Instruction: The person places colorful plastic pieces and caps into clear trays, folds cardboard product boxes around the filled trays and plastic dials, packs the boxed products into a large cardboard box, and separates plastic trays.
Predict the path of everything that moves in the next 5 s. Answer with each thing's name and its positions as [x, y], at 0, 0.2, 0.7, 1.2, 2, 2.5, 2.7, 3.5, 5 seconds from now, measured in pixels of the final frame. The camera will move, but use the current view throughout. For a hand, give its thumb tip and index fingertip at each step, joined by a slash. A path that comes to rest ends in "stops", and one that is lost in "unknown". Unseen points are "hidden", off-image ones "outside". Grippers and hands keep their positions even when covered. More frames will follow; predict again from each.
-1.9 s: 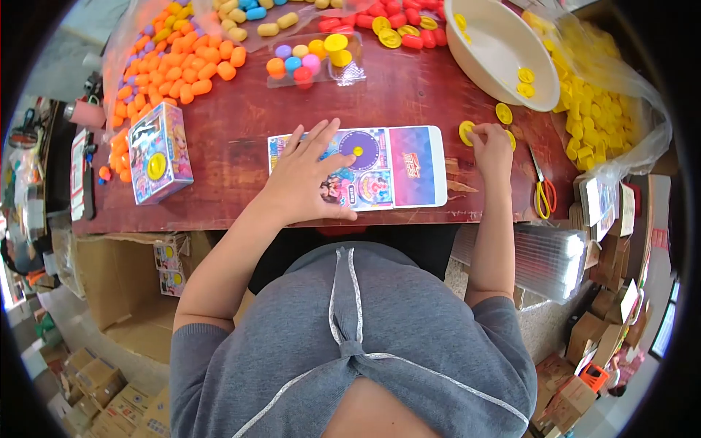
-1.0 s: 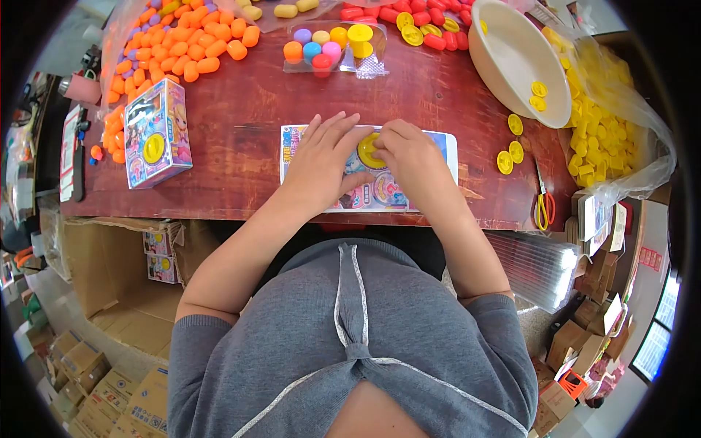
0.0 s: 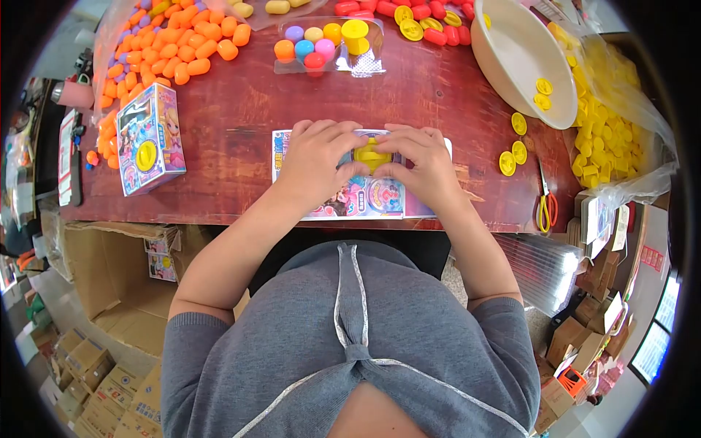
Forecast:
colorful printed toy box: [359, 175] [359, 176] [360, 184] [369, 124] [364, 135] [358, 147] [350, 166] [227, 170] [108, 274]
colorful printed toy box: [150, 140] [150, 140] [150, 140] [150, 140] [150, 140] [150, 140] [150, 140] [173, 161] [63, 264]
yellow plastic dial: [371, 155] [371, 151] [371, 152] hidden hidden hidden hidden [243, 193] [124, 309]
left hand: [360, 165]/[363, 140] [359, 167]/[361, 132] [380, 242]/[383, 218] [330, 168]/[317, 124] [335, 180]/[337, 165] [322, 184]/[327, 171] [298, 216]/[300, 177] [172, 199]/[146, 177] [77, 330]/[73, 315]
right hand: [379, 174]/[380, 152] [383, 169]/[387, 141] [460, 157]/[447, 147] [382, 182]/[420, 109] [379, 186]/[394, 152] [365, 182]/[405, 109] [354, 202]/[387, 125] [276, 224]/[258, 204] [128, 170]/[109, 129]

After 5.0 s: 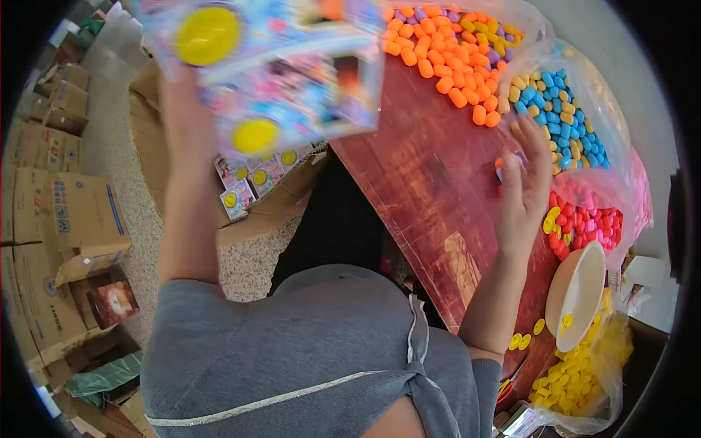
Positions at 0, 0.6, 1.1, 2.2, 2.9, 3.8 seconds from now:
colorful printed toy box: [294, 101] [240, 153] [251, 153] hidden hidden hidden
colorful printed toy box: [268, 27] [269, 119] [274, 131] hidden hidden hidden
yellow plastic dial: [254, 136] [227, 149] [234, 147] hidden hidden hidden
colorful printed toy box: hidden hidden hidden [536, 427] [522, 432] [499, 283]
left hand: [190, 70]/[198, 57] [249, 122]/[245, 106] [257, 117]/[253, 107] [284, 38]/[298, 25] [494, 239]/[491, 243] [495, 263]/[497, 248]
right hand: [505, 152]/[516, 120] [466, 205]/[482, 180] [443, 187]/[458, 161] [535, 398]/[536, 405] [530, 430]/outside [499, 304]/[528, 299]

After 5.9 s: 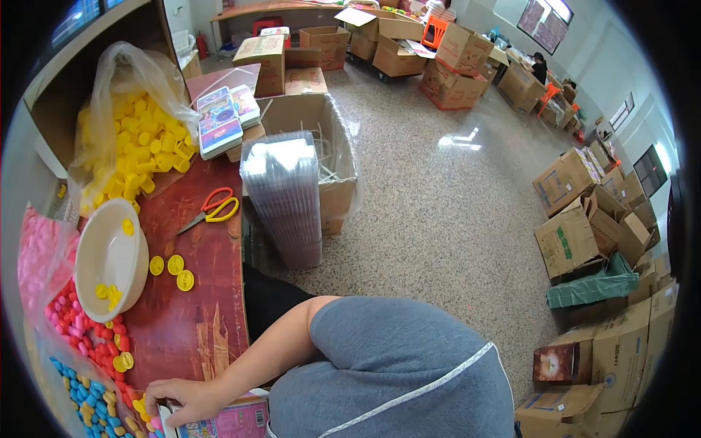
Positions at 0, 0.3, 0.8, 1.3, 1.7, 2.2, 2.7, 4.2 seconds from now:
colorful printed toy box: hidden hidden hidden [160, 437] outside outside outside [211, 416]

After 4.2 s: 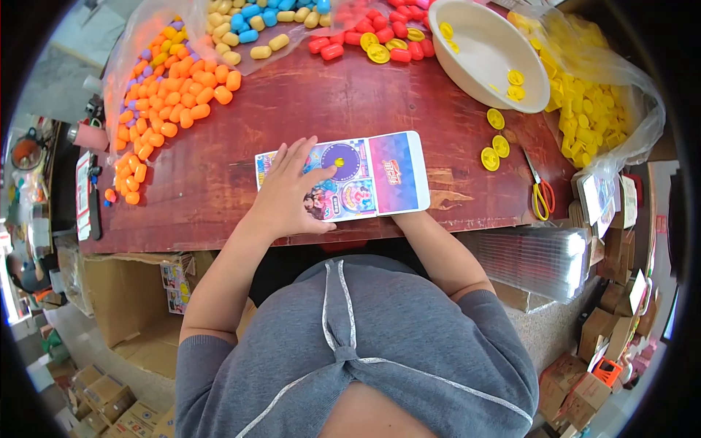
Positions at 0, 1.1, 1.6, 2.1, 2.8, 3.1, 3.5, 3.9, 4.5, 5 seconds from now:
colorful printed toy box: [342, 178] [338, 181] [332, 183] [333, 182] [345, 186] [352, 186] [350, 183] [345, 182] [361, 180] [371, 171]
yellow plastic dial: [490, 159] [366, 180] [346, 162] [338, 166] [325, 166] [328, 167] [326, 160] [326, 154] [336, 155] hidden
left hand: [325, 221]/[336, 169] [330, 218]/[335, 168] [334, 183]/[325, 153] [335, 183]/[325, 149] [316, 168]/[319, 148] [319, 166]/[324, 152] [311, 158]/[314, 147] [307, 152]/[308, 139] [348, 216]/[323, 186] [347, 177]/[317, 144]
right hand: [394, 152]/[370, 146] [378, 187]/[379, 178] [356, 170]/[360, 161] [351, 164]/[344, 157] [334, 183]/[333, 166] [336, 183]/[338, 168] [338, 180]/[337, 164] [345, 176]/[354, 142] [392, 154]/[392, 139] [375, 186]/[407, 140]

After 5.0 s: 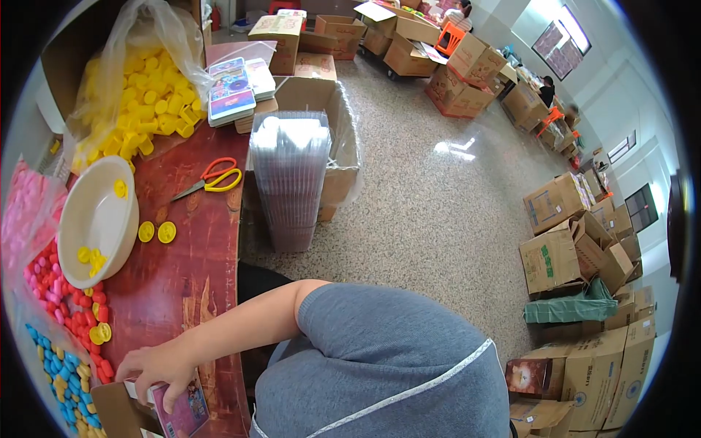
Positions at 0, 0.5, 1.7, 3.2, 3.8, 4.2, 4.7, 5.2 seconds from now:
colorful printed toy box: [164, 407] [168, 415] [155, 425] outside outside outside outside outside
left hand: [172, 421]/[155, 433] outside outside outside outside outside outside outside
right hand: [171, 410]/[136, 391] [175, 418]/[156, 408] [183, 415]/[143, 402] outside outside outside stops

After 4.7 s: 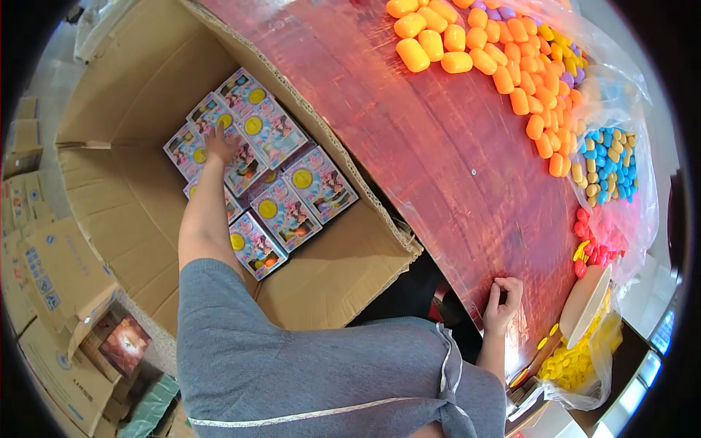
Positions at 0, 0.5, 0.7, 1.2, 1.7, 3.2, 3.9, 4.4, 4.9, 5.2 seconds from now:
colorful printed toy box: [240, 164] [249, 176] [254, 180] [254, 180] hidden hidden hidden hidden hidden hidden
clear plastic tray: hidden hidden hidden hidden hidden [504, 414] outside [558, 363] [574, 343] [573, 318]
clear plastic tray: hidden hidden hidden hidden hidden [502, 414] outside [555, 366] [570, 347] [566, 351]
left hand: [237, 138]/[221, 121] [243, 134]/[241, 130] [254, 133]/[238, 125] [188, 106]/[174, 96] unknown
right hand: [495, 287]/[497, 282] [495, 287]/[498, 282] [497, 287]/[500, 283] [499, 290]/[502, 287] [497, 311]/[499, 309] [497, 417]/[496, 417] outside [542, 370]/[543, 373] [549, 368]/[550, 365] [561, 368]/[558, 365]

